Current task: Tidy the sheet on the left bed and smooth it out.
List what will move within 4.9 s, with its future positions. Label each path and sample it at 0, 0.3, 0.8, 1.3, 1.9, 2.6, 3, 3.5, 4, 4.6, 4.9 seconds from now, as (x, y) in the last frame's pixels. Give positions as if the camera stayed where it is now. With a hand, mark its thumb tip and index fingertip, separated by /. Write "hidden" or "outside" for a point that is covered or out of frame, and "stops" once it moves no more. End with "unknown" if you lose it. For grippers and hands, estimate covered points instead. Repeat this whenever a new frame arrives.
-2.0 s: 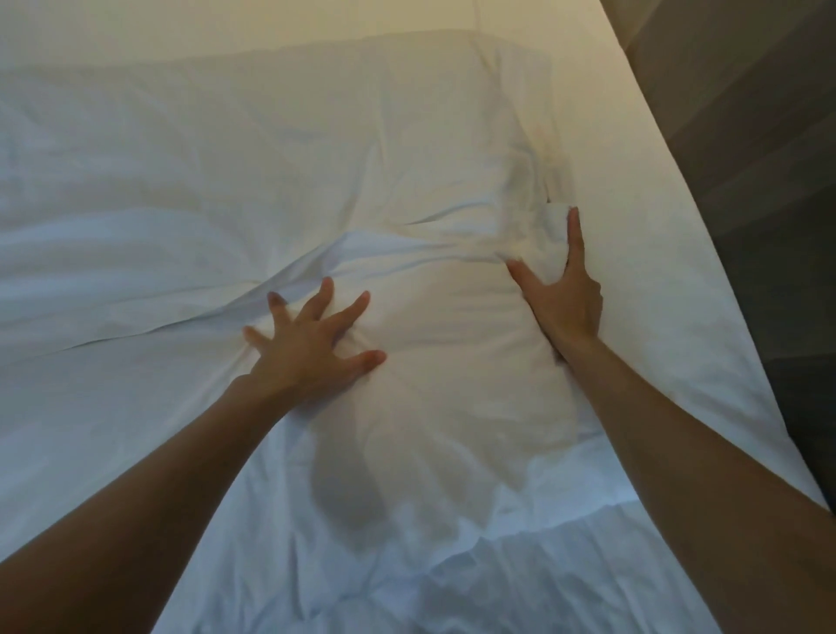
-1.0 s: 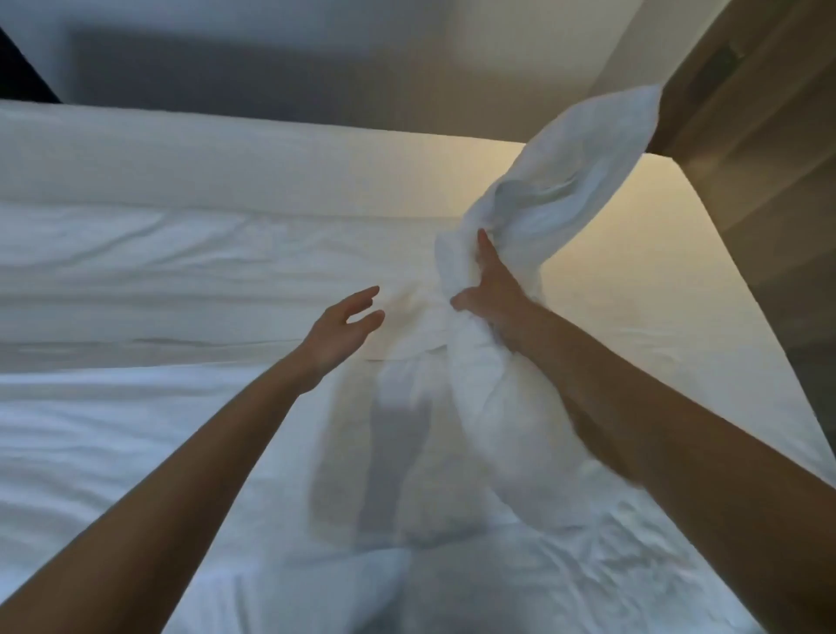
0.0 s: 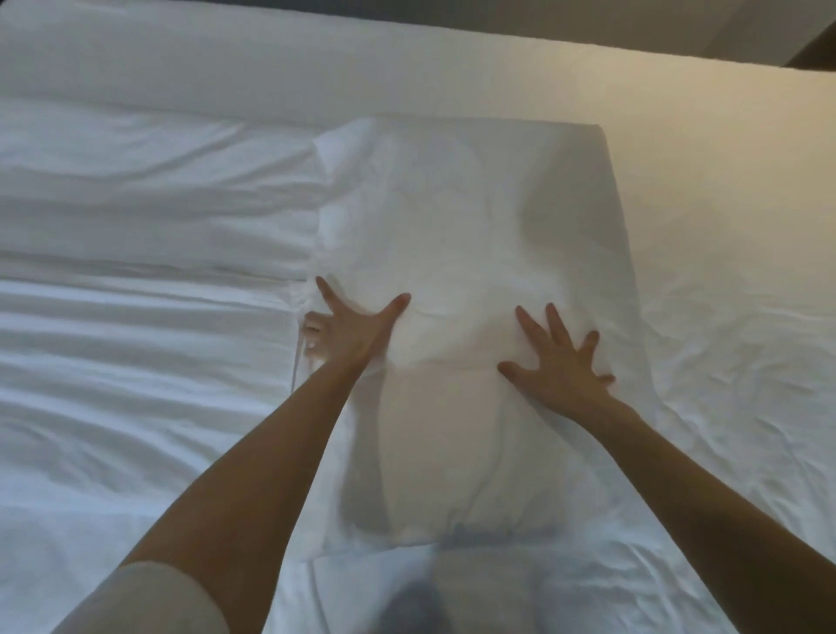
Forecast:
white duvet: (287, 307) (289, 306) (286, 295) (236, 289) (226, 290) (241, 281) stops
left hand: (409, 294)/(318, 281) (394, 278)/(320, 294) (405, 262)/(388, 198) (280, 316)/(231, 275) (245, 360)/(215, 308) (340, 420)/(322, 372) (398, 486)/(389, 426) (396, 368)/(400, 321) (418, 328)/(404, 287) (421, 511)/(393, 451) (362, 599)/(348, 523)
right hand: (500, 358)/(520, 307) (497, 363)/(518, 308) (499, 358)/(525, 302) (437, 369)/(449, 318) (474, 438)/(469, 377) (522, 458)/(564, 416) (482, 509)/(495, 445) (489, 384)/(485, 328) (468, 346)/(489, 301) (517, 546)/(505, 477) (519, 577)/(495, 505)

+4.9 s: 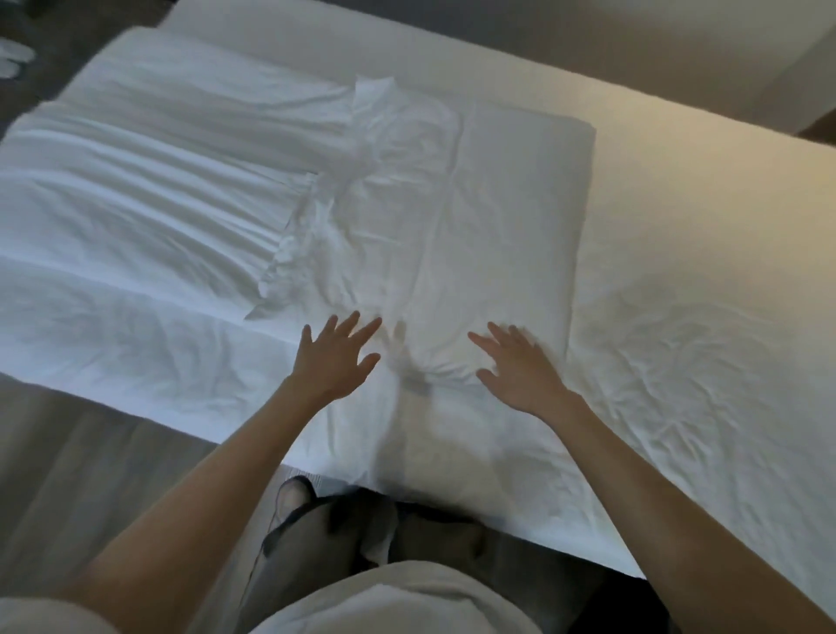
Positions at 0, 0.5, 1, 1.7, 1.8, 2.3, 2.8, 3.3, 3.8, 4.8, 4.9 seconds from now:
white duvet: (307, 196) (307, 196) (307, 196) (307, 196) (307, 196) (307, 196) (307, 196) (307, 196) (307, 196) (294, 230) (301, 223)
left hand: (377, 349)/(377, 310) (24, 353)/(6, 273) outside outside outside outside outside outside outside (53, 113)/(47, 123) (60, 109)/(49, 116)
right hand: (477, 367)/(471, 328) (159, 344)/(138, 271) outside outside outside outside outside outside outside (23, 175)/(21, 184) (20, 184)/(12, 193)

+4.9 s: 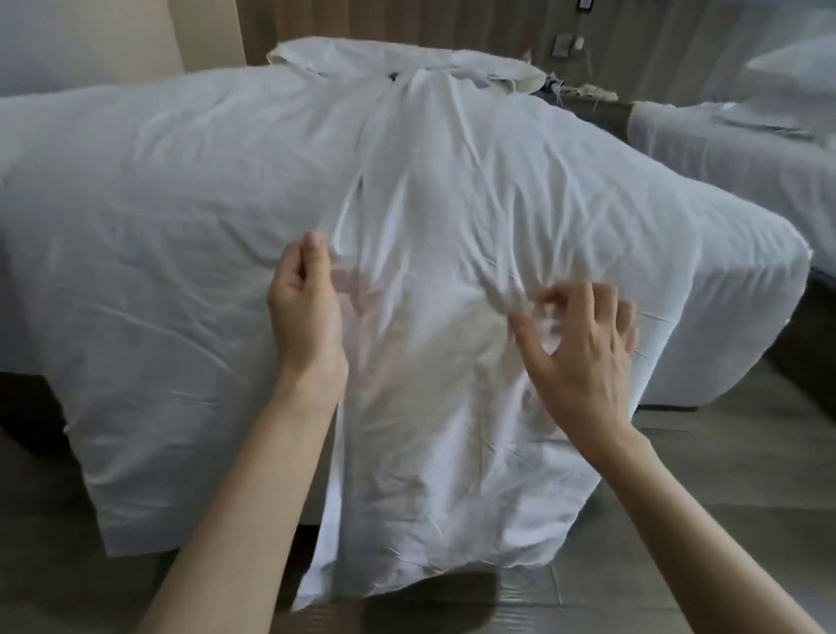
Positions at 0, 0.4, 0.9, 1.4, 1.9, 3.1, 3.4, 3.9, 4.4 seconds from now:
white duvet: (385, 196) (374, 192) (378, 199) (374, 204) (364, 228) (369, 273) (372, 278) (371, 264) (373, 255)
left hand: (310, 237)/(330, 262) (322, 238)/(345, 257) (333, 261)/(347, 272) (391, 342)/(363, 347) (385, 521)/(317, 438) (396, 531)/(421, 474) (400, 574)/(430, 483) (396, 525)/(420, 460) (408, 503)/(429, 439)
right hand: (518, 313)/(547, 304) (575, 284)/(682, 278) (718, 278)/(714, 331) (589, 385)/(623, 386) (552, 492)/(567, 490) (496, 609)/(521, 561) (556, 553)/(532, 524) (597, 506)/(555, 475) (462, 540)/(418, 488)

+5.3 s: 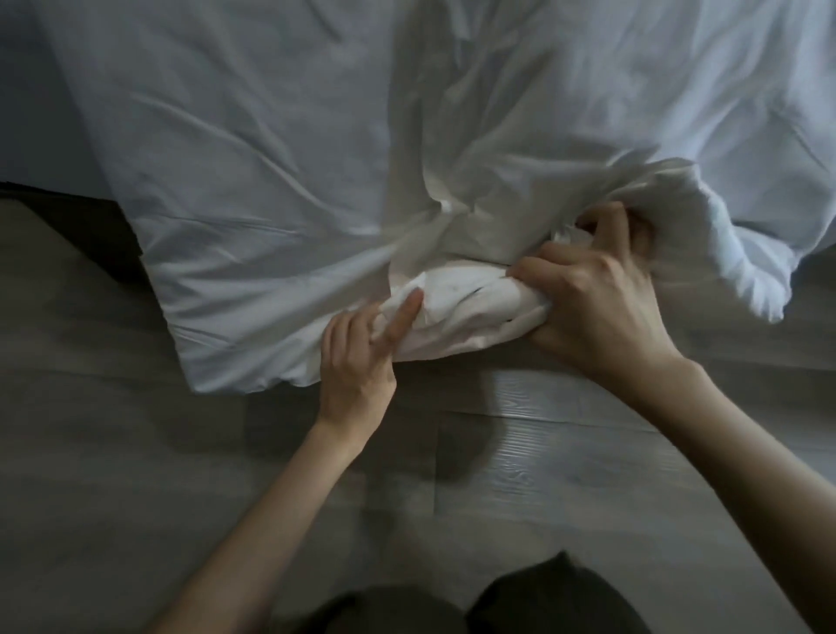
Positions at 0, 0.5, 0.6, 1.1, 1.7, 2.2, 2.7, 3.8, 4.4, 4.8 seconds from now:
white duvet: (431, 131) outside outside outside outside outside outside outside outside outside
left hand: (369, 338)/(406, 281) (252, 366)/(523, 17) unknown
right hand: (525, 299)/(530, 282) (785, 382)/(737, 242) unknown

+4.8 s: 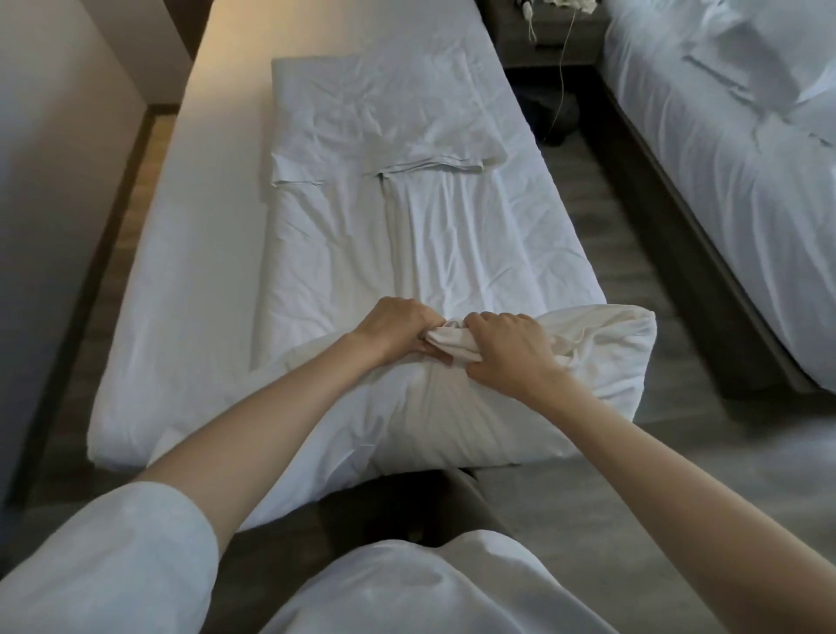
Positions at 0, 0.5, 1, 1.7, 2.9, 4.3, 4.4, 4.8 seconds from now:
white duvet: (398, 261) (400, 208) (392, 186) (392, 202) stops
left hand: (454, 356)/(422, 338) (423, 252)/(409, 201) (340, 168)/(341, 159) (397, 213)/(403, 210) (418, 217)/(412, 200) (441, 339)/(428, 301) (459, 355)/(445, 311) (644, 337)/(627, 275)
right hand: (468, 355)/(472, 329) (474, 213)/(473, 210) (465, 141)/(458, 145) (421, 212)/(413, 193) (489, 202)/(491, 187) (533, 329)/(526, 282) (556, 341)/(546, 288) (700, 343)/(699, 278)

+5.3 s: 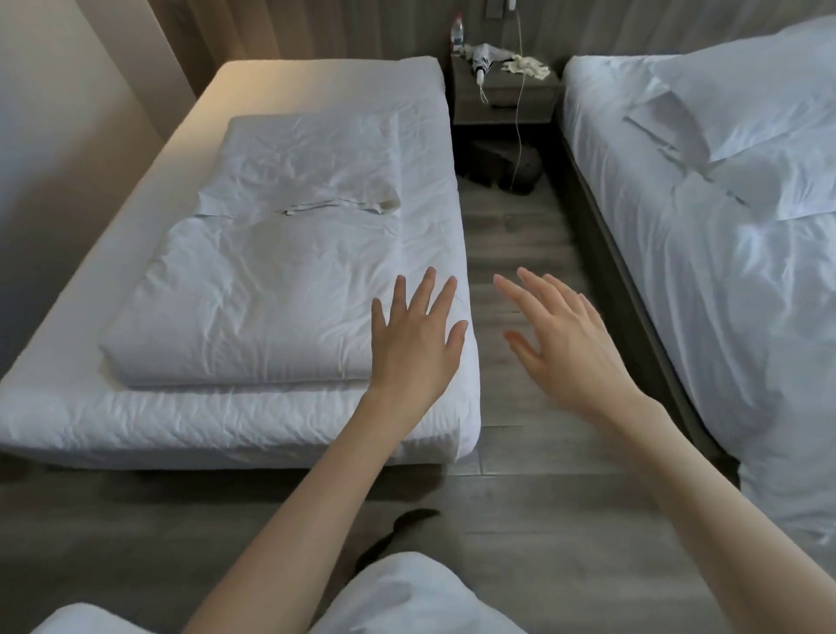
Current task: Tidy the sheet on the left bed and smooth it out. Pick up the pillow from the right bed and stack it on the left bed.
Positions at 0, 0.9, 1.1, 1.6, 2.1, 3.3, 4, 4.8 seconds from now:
white duvet: (287, 235) (287, 235) (287, 235) (287, 235) (287, 235) (314, 230) (310, 216) (308, 212)
left hand: (462, 316)/(450, 270) (561, 116)/(540, 96) (542, 100)/(518, 84) (488, 86)/(462, 79) (381, 93)/(358, 98) (300, 161)/(287, 204) (295, 158)/(282, 172) (291, 161)/(275, 171)
right hand: (506, 332)/(502, 276) (607, 118)/(599, 82) (594, 89)/(581, 60) (523, 44)/(503, 29) (421, 48)/(403, 41) (331, 137)/(305, 130) (320, 127)/(320, 125) (322, 121)/(315, 122)

